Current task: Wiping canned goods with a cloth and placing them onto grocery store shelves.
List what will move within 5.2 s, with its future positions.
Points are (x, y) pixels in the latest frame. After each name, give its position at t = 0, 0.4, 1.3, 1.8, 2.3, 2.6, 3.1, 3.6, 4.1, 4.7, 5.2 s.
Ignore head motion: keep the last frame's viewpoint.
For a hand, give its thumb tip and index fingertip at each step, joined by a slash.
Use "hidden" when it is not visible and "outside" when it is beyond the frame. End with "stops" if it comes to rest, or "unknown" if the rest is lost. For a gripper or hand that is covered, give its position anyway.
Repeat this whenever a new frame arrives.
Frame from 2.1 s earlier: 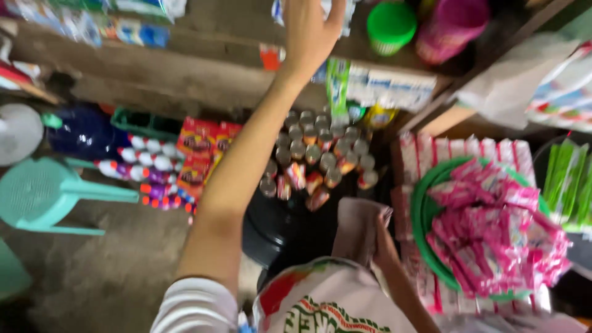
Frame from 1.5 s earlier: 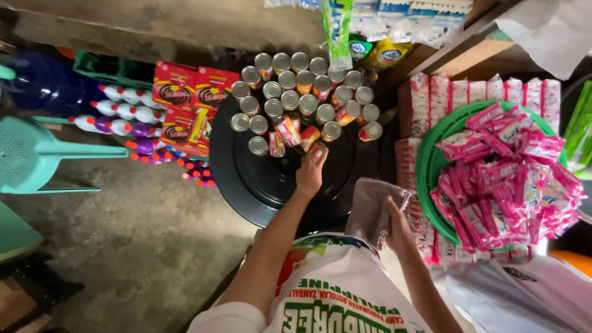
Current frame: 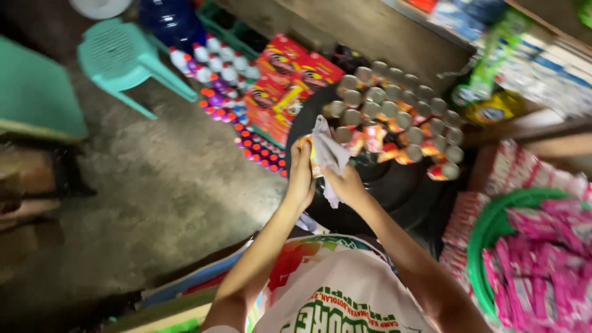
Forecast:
pale lavender cloth: (329, 155) (286, 140) (236, 172) (205, 172) (205, 182) (214, 172) (239, 166) (266, 158) (243, 150) (211, 168) (234, 157)
red and yellow can: (313, 157) (281, 169) (229, 151) (198, 141) (203, 165) (206, 178) (235, 184) (256, 185) (246, 197) (209, 192) (224, 173)
left hand: (305, 146)/(311, 139) (266, 158)/(276, 145) (230, 153)/(241, 137) (202, 158)/(212, 140) (201, 170)/(214, 154) (193, 175)/(214, 155) (217, 180)/(233, 159) (235, 184)/(247, 168) (252, 202)/(241, 182) (225, 193)/(199, 176) (239, 175)/(212, 155)
right hand: (322, 170)/(320, 148) (281, 158)/(273, 141) (250, 190)/(225, 177) (224, 185)/(200, 169) (225, 196)/(200, 181) (227, 189)/(210, 171) (252, 189)/(237, 168) (269, 179)/(263, 169) (259, 161)/(251, 156) (232, 186)/(209, 162) (244, 168)/(227, 147)

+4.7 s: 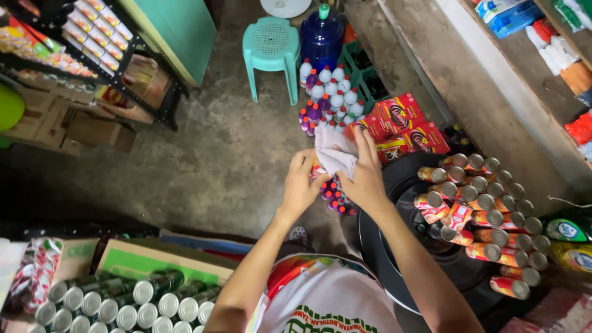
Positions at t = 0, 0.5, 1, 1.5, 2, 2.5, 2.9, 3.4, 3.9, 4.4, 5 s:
pale lavender cloth: (336, 151) (355, 154) (359, 163) (366, 169) (364, 183) (372, 180) (372, 149) (363, 151) (365, 166) (360, 180) (345, 165)
red and yellow can: (319, 168) (333, 162) (335, 154) (338, 156) (344, 158) (358, 166) (361, 183) (354, 188) (353, 169) (353, 150) (341, 139)
left hand: (327, 177)/(319, 151) (342, 171)/(333, 143) (328, 144)/(346, 141) (325, 145)/(355, 145) (330, 148)/(360, 147) (346, 156)/(354, 144) (348, 168)/(361, 158) (343, 163)/(360, 156) (346, 164)/(363, 157) (340, 152)/(367, 153) (338, 143)/(354, 140)
right hand: (340, 175)/(339, 146) (356, 167)/(355, 143) (358, 181)/(356, 160) (366, 190)/(364, 165) (365, 197)/(362, 173) (384, 178)/(371, 165) (367, 175)/(369, 147) (358, 183)/(355, 157) (352, 201)/(352, 170) (361, 203)/(357, 179) (346, 188)/(339, 167)

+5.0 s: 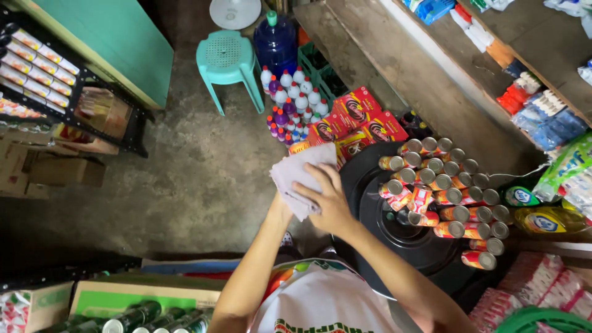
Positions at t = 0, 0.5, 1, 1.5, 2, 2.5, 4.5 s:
pale lavender cloth: (302, 177) (301, 173) (301, 169) (328, 180) (371, 240) (427, 289) (432, 266)
red and yellow can: (300, 150) (281, 153) (280, 171) (311, 172) (368, 181) (569, 176) outside
left hand: (298, 155)/(313, 149) (271, 147)/(296, 143) (292, 181)/(288, 153) (312, 188)/(316, 162) (369, 198)/(371, 169) (564, 200)/outside outside
right hand: (308, 198)/(296, 180) (304, 193)/(301, 170) (305, 188)/(294, 162) (339, 165)/(325, 160) (393, 231)/(375, 220) (456, 283)/(432, 265) (447, 284)/(441, 270)

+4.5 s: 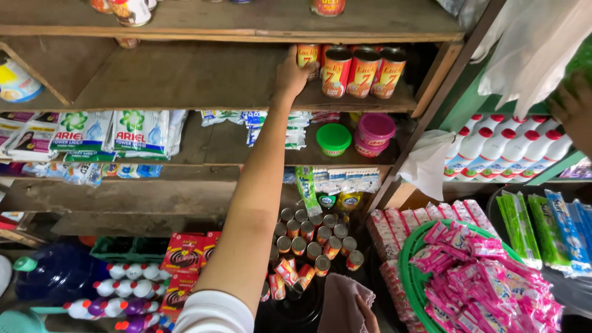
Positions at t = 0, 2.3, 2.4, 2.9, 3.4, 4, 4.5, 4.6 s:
pale lavender cloth: (343, 304) (367, 292) (368, 304) (371, 321) outside (306, 305) outside outside
red and yellow can: (264, 290) (264, 290) (264, 290) (265, 276) (269, 294) (301, 321) outside outside
left hand: (318, 63)/(300, 44) (307, 50)/(296, 30) (305, 61)/(294, 47) (275, 267)/(271, 262) (277, 290)/(261, 282) (289, 317)/(288, 301) outside/(238, 329) outside/(235, 329)
right hand: (361, 305)/(350, 298) (376, 303)/(360, 290) (382, 299)/(364, 288) (383, 307)/(366, 299) (388, 322)/(378, 316) (308, 322)/(303, 302) outside outside

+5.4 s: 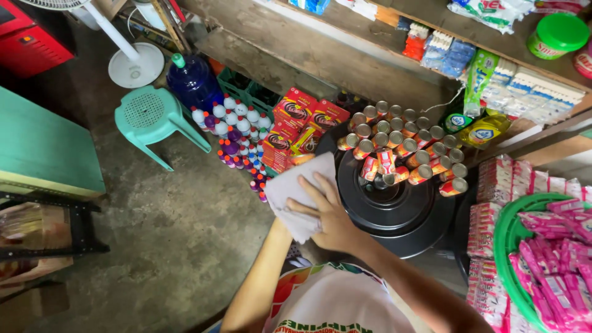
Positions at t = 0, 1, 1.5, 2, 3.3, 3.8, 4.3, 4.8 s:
pale lavender cloth: (300, 194) (296, 172) (306, 149) (289, 149) (301, 154) (294, 167) (298, 200) (303, 180)
red and yellow can: (302, 160) (298, 168) (296, 171) (294, 183) (293, 179) hidden hidden hidden
left hand: (289, 166)/(306, 159) (279, 159)/(293, 152) (282, 157)/(301, 152) (284, 169)/(292, 158) (281, 165)/(297, 157) (282, 179)/(300, 168) (284, 187)/(300, 175) (294, 185)/(286, 159)
right hand: (306, 222)/(291, 201) (301, 196)/(294, 169) (305, 171)/(296, 147) (294, 175)/(281, 153) (299, 180)/(293, 153) (300, 203)/(288, 168) (302, 223)/(295, 198) (318, 199)/(297, 181)

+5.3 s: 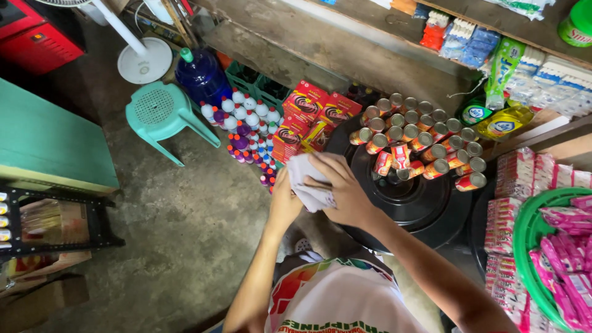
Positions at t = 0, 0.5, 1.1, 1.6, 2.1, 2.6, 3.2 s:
pale lavender cloth: (312, 180) (318, 174) (327, 159) (327, 157) (315, 169) (340, 171) (398, 232)
red and yellow can: hidden hidden hidden (301, 155) (291, 149) (320, 163) (412, 199)
left hand: (306, 184)/(299, 161) (299, 169)/(310, 159) (297, 149)/(318, 140) (294, 145)/(315, 136) (274, 149)/(302, 139) (317, 162)/(318, 146) (416, 204)/(419, 177)
right hand: (323, 197)/(304, 178) (319, 194)/(304, 175) (331, 180)/(317, 159) (332, 180)/(323, 153) (322, 188)/(309, 164) (342, 165)/(335, 174) (423, 211)/(405, 207)

